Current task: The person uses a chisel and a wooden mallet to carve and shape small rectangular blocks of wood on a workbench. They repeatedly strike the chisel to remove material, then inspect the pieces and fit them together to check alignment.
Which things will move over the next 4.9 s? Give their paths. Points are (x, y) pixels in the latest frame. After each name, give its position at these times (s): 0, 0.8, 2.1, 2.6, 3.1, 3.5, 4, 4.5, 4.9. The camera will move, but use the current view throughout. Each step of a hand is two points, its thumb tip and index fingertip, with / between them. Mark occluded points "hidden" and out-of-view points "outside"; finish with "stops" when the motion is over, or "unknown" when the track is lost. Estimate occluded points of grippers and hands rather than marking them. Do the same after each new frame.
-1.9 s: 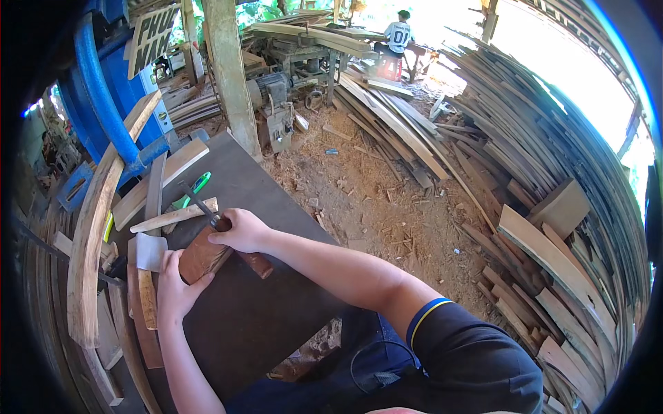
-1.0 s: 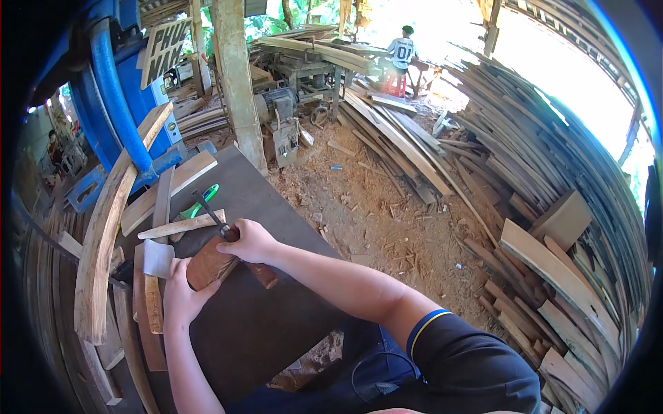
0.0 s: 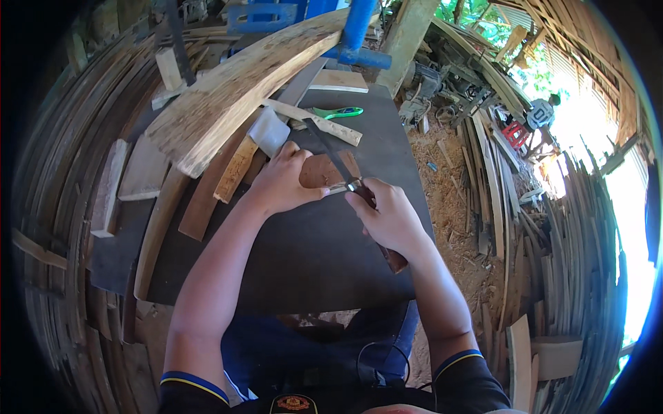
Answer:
wooden-handled blade tool: (354, 185) (362, 191) (336, 181) (337, 186) (339, 189) (340, 188) (342, 187) (347, 189) (351, 187)
reddish-brown wood block: (327, 170) (331, 168) (308, 164) (311, 165) (313, 166) stops
pale tan wood block: (338, 190) (342, 188) (315, 180) (315, 183) (319, 184) (320, 184) (322, 184) stops
left hand: (323, 193)/(308, 158) (326, 194)/(312, 155) (301, 188)/(298, 149) (301, 190)/(297, 149) (304, 189)/(301, 150) (305, 191)/(301, 152) (305, 191)/(301, 151) (309, 193)/(304, 152) (312, 193)/(305, 151)
right hand: (351, 198)/(363, 201) (356, 204)/(361, 182) (336, 210)/(341, 167) (338, 211)/(339, 169) (342, 212)/(340, 170) (345, 212)/(342, 170) (347, 213)/(344, 169) (349, 212)/(347, 172) (352, 210)/(353, 171)

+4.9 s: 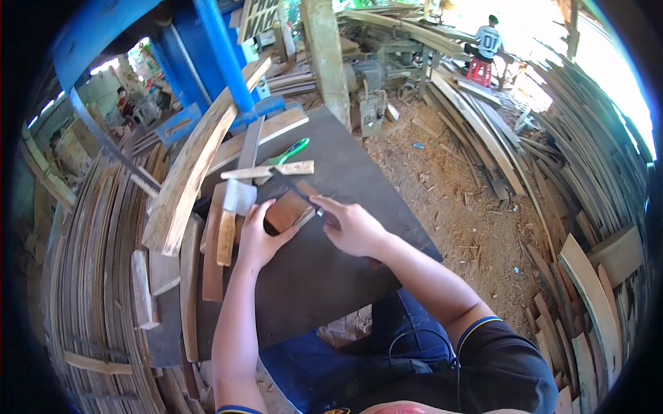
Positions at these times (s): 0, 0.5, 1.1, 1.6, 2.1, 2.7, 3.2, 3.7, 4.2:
wooden-handled blade tool: (320, 211) (327, 211) (332, 211) (337, 215) (337, 212) (341, 208) (340, 209) (344, 190) (336, 204)
reddish-brown wood block: (289, 208) (295, 208) (299, 206) stops
pale tan wood block: (305, 218) (311, 219) (315, 216) stops
left hand: (295, 230)/(274, 200) (300, 231)/(276, 203) (304, 227)/(280, 200) (309, 229)/(283, 197) (310, 227)/(272, 209) (313, 224)/(275, 207) (306, 227)/(271, 189) stops
right hand: (330, 229)/(316, 197) (334, 229)/(320, 195) (338, 227)/(328, 198) (340, 228)/(329, 197) (338, 228)/(331, 197) (343, 222)/(339, 201) (342, 224)/(341, 210) (337, 206)/(340, 198) (337, 215)/(338, 214)

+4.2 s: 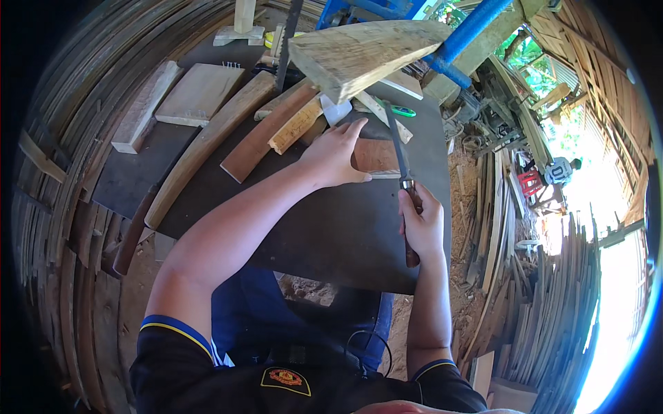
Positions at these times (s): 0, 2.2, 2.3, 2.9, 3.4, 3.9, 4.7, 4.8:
wooden-handled blade tool: (407, 184) (411, 189) (415, 185) (418, 184) (405, 192) (417, 201) (416, 195) (426, 192)
left hand: (367, 177)/(364, 117) (366, 177)/(357, 137) stops
right hand: (401, 193)/(400, 193) (405, 201)/(416, 184) (409, 197)/(420, 181) (416, 195)/(421, 183) (405, 202)/(416, 185) (417, 211)/(424, 195) (420, 203)/(423, 198) (417, 203)/(421, 200)

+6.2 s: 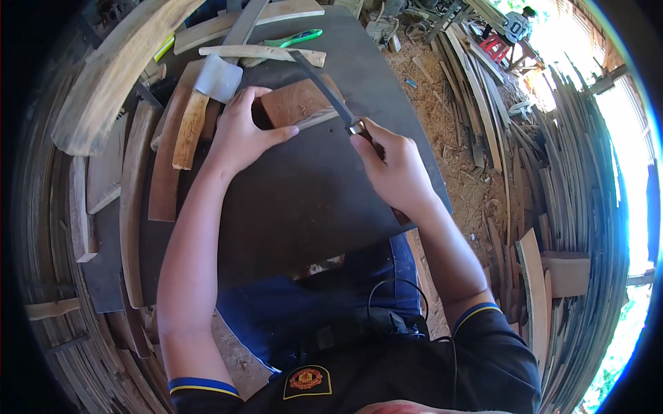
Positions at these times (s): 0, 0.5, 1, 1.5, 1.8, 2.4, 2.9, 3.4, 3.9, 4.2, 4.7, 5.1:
wooden-handled blade tool: (355, 128) (388, 138) (387, 135) (390, 129) (391, 128) (402, 168) (400, 167) (395, 170) (391, 174) (390, 177) stops
reddish-brown wood block: (300, 102) (300, 93) (299, 85) (283, 95) hidden hidden hidden (270, 97) (262, 96) (265, 99) stops
pale tan wood block: (316, 120) (302, 123) stops
left hand: (294, 131)/(267, 92) (276, 96)/(263, 96) (280, 92)/(261, 93) (268, 93)/(256, 86) (265, 94)/(253, 85) (288, 101)/(273, 90) (279, 101)/(262, 91) (264, 89)/(247, 81) (257, 90)/(239, 79) (260, 90)/(245, 81) stops
right hand: (357, 142)/(358, 136) (401, 138)/(378, 135) (401, 137)/(377, 134) (401, 133)/(377, 129) (402, 129)/(379, 138) (405, 125)/(388, 149) (402, 128)/(381, 143) (395, 131)/(374, 142) stops

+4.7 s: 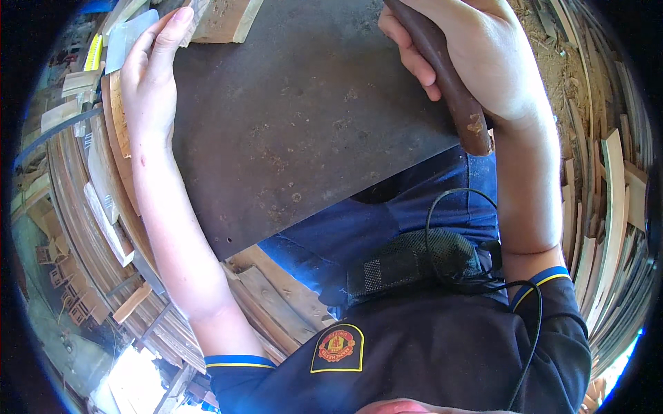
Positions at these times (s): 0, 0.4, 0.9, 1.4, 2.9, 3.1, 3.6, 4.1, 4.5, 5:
wooden-handled blade tool: (431, 43) (432, 44) (390, 1) outside outside outside outside outside stops
reddish-brown wood block: (196, 18) (198, 18) (208, 7) outside (326, 3) (326, 7) outside outside outside outside
pale tan wood block: (226, 20) (226, 20) (226, 20) (226, 20) (337, 30) (325, 47) (325, 38) (325, 29) (326, 23) (322, 29)
long wooden stick mallet: (116, 207) (116, 207) (116, 207) (116, 207) (116, 207) (116, 207) (116, 207) (136, 195) (128, 255) (271, 359)
left hand: (171, 17)/(169, 16) (173, 18)/(168, 16) (213, 21)/(183, 9) (257, 34)/outside (324, 51)/outside (317, 55)/outside (338, 40)/outside (318, 34)/outside (315, 34)/outside (315, 34)/outside
right hand: outside outside outside outside/(365, 1) outside outside (179, 8)/(158, 16) (162, 221)/(154, 228) (152, 277)/(136, 281) (421, 381)/outside

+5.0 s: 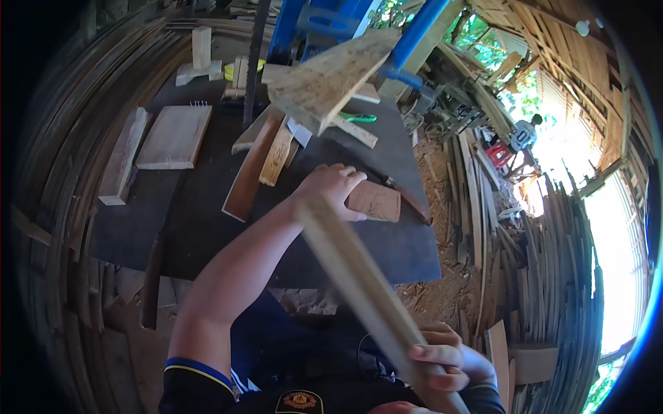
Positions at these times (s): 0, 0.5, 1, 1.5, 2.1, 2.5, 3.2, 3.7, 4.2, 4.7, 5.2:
reddish-brown wood block: (374, 201) (369, 198) (361, 195) (365, 199) (367, 197) (375, 199) (370, 199) (370, 201) (371, 202) (372, 203) (378, 204)
long wooden stick mallet: (373, 300) (428, 300) (403, 293) (405, 260) (408, 251) (432, 235) (409, 245) (404, 246) (403, 247) (409, 247) (434, 239)
left hand: (361, 217)/(362, 177) (357, 217)/(349, 177) (354, 217)/(344, 178) (352, 215)/(363, 174) (360, 216)/(363, 147) (362, 217)/(364, 147) (367, 223)/(364, 149) (366, 225)/(363, 149) stops
right hand: (402, 373)/(430, 372) (476, 340)/(455, 313) (400, 329)/(405, 303) (401, 281)/(422, 242) (405, 276)/(421, 235) (418, 265)/(440, 225) (410, 263)/(426, 222) (405, 267)/(419, 228) (405, 267)/(423, 229) (412, 260)/(436, 223) (423, 259)/(451, 222)

